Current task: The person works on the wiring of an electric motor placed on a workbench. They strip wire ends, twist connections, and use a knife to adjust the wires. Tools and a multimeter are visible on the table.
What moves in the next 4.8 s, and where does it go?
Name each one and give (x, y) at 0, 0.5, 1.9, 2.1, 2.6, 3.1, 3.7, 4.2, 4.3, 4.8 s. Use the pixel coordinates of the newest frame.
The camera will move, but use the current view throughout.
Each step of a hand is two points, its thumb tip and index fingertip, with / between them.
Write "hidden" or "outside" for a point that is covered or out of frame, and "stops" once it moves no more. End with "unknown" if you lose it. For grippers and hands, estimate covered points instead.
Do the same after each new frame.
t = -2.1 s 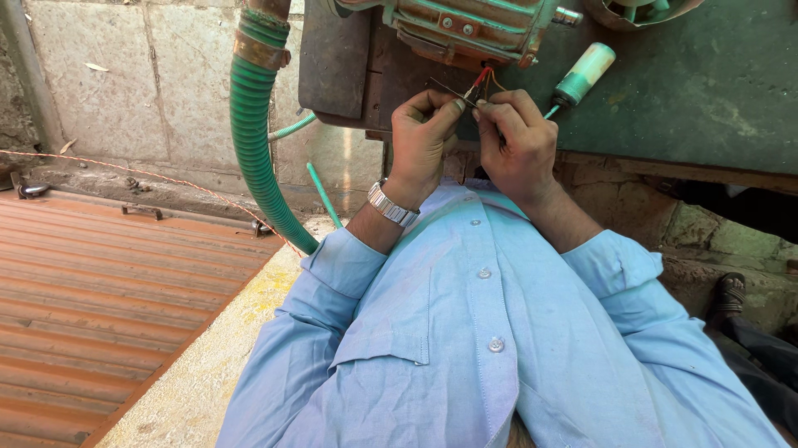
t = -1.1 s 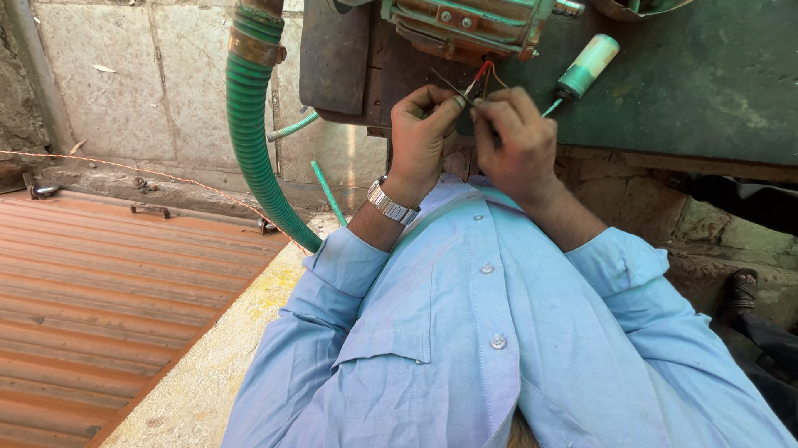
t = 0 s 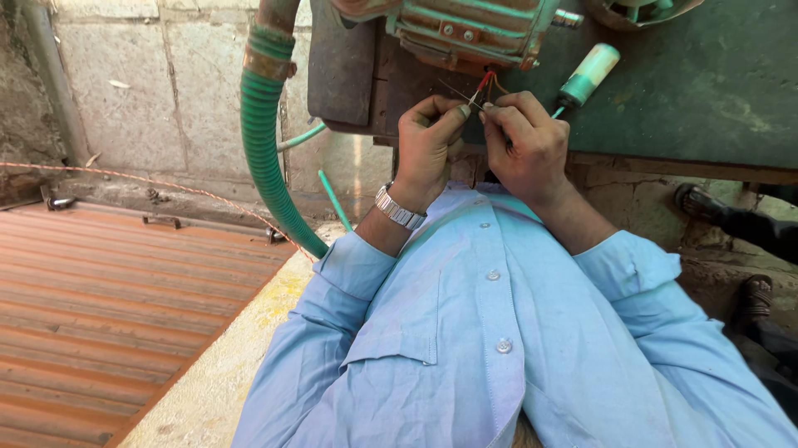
thin dark knife blade: (474, 103) (471, 109) (541, 94) (526, 120) (518, 120) (505, 149) (510, 84) (480, 90) stops
left hand: (464, 107)/(462, 110) (463, 108)/(460, 112) (470, 110)/(467, 107) (468, 110)/(468, 106) (457, 114)/(457, 101) (462, 108)/(461, 95) (464, 98)/(474, 99) stops
right hand: (483, 113)/(487, 115) (480, 117)/(485, 117) (535, 108)/(548, 103) (512, 120)/(518, 100) (492, 125)/(501, 122) (486, 157)/(494, 141) (509, 99)/(512, 92) (487, 100)/(493, 101) stops

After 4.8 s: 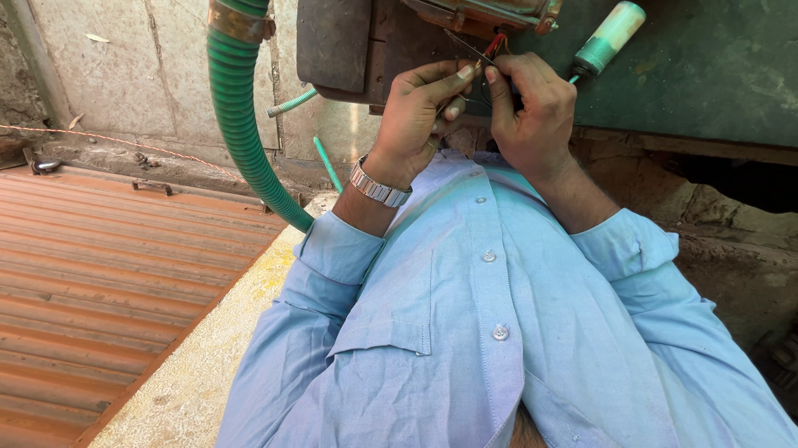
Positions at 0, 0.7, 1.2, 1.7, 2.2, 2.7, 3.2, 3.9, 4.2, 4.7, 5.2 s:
left hand: (463, 69)/(471, 72) (458, 70)/(466, 69) (462, 73)/(472, 72) (461, 71)/(471, 74) (459, 73)/(469, 72) (458, 71)/(473, 79) (460, 70)/(477, 78) (465, 71)/(467, 69) (465, 75)/(463, 70) (464, 77)/(470, 69) (467, 76)/(453, 79)

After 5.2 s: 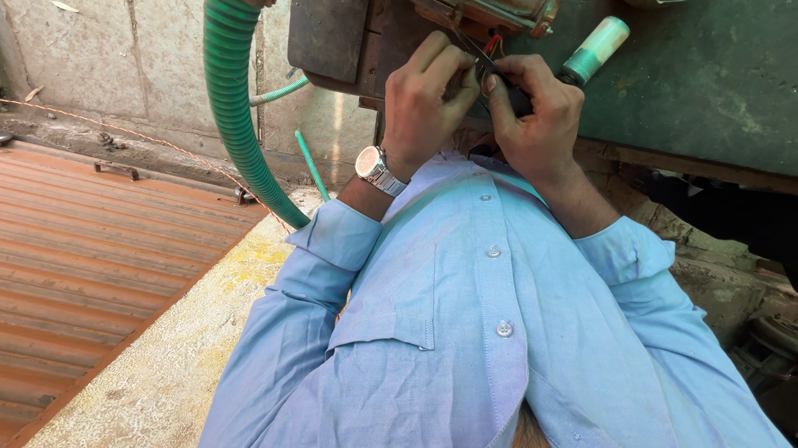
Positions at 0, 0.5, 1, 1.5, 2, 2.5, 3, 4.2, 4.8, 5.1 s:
thin dark knife blade: (485, 61) (482, 58) (482, 61) (497, 58) (510, 57) (513, 53) hidden (507, 43) (483, 54) (477, 46)
left hand: (477, 71)/(464, 72) (478, 76)/(464, 74) (471, 79)/(463, 76) (468, 73)/(468, 67) (475, 75)/(470, 72) (472, 72)/(474, 67) (468, 65)/(476, 60) (472, 72)/(475, 68) stops
right hand: (493, 75)/(499, 70) (491, 71)/(494, 69) (495, 71)/(498, 73) (502, 76)/(503, 66) (487, 68)/(491, 69) (505, 64)/(508, 53) (505, 63)/(500, 58) (519, 63)/(520, 58) (500, 69)/(499, 68) (485, 69)/(496, 66)

